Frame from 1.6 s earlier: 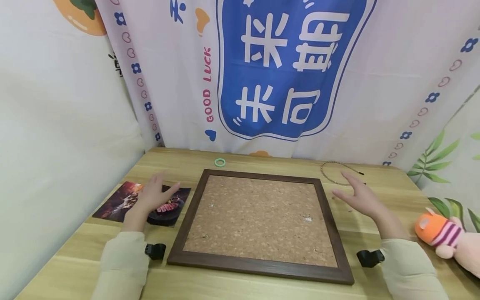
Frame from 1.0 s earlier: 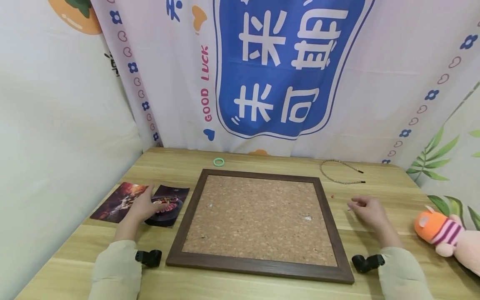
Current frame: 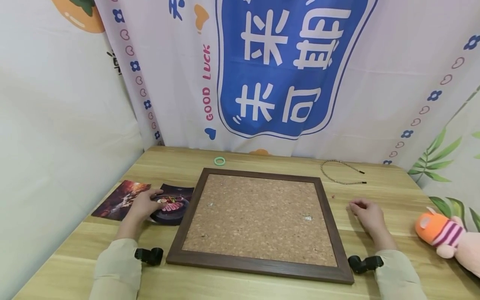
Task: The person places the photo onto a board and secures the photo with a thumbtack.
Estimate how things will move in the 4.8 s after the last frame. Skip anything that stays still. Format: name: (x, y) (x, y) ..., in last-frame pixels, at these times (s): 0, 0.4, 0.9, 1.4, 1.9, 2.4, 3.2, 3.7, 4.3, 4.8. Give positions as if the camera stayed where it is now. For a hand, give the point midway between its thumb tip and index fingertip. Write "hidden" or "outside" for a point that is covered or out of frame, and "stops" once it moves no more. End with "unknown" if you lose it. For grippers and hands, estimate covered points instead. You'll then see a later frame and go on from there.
photo of steak on a dark plate: (170, 205) (166, 201) (185, 181) (241, 182) (279, 185) (297, 196) (301, 200) (301, 200) (300, 201) hidden
white thumbtack: (349, 205) (351, 198) (349, 182) (326, 171) (311, 168) (306, 171) (303, 181) (300, 184) stops
left hand: (158, 197) (150, 192) (167, 173) (223, 174) (260, 178) (278, 189) (282, 194) stops
right hand: (343, 202) (344, 196) (342, 180) (319, 169) (303, 166) (298, 169) (296, 180) (294, 182) stops

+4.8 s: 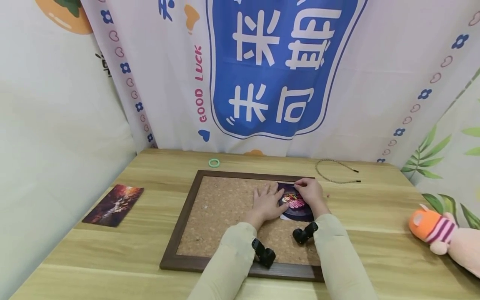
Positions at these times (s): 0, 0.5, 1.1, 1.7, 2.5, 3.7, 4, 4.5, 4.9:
red and orange photo: (114, 205) (114, 205) (114, 205) (114, 205) (114, 205) (114, 205) (117, 205) (122, 205) (129, 208)
right hand: (288, 184) (288, 185) (288, 185) (288, 184) (311, 161) (326, 189) (322, 192) stops

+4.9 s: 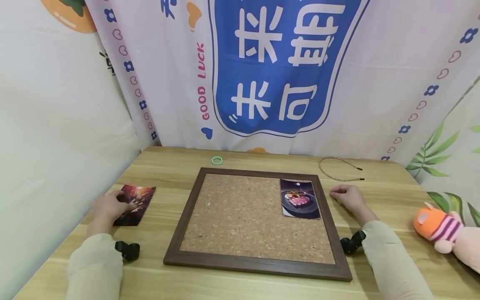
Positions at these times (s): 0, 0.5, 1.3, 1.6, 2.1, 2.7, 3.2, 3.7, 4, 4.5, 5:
red and orange photo: (133, 205) (135, 206) (163, 182) (184, 180) (213, 181) (219, 192) (218, 191) (219, 192) (218, 192) (221, 192) hidden
pink thumbtack: (331, 193) (335, 190) (323, 170) (306, 165) (272, 158) (242, 175) (233, 186) (232, 185) (231, 185) (231, 182) (226, 177)
left hand: (123, 200) (119, 201) (147, 177) (169, 174) (197, 174) (203, 184) (204, 184) (202, 186) (203, 186) (216, 189) unknown
right hand: (324, 192) (328, 189) (314, 168) (298, 162) (264, 157) (234, 175) (226, 185) (226, 186) (225, 186) (224, 182) (220, 176)

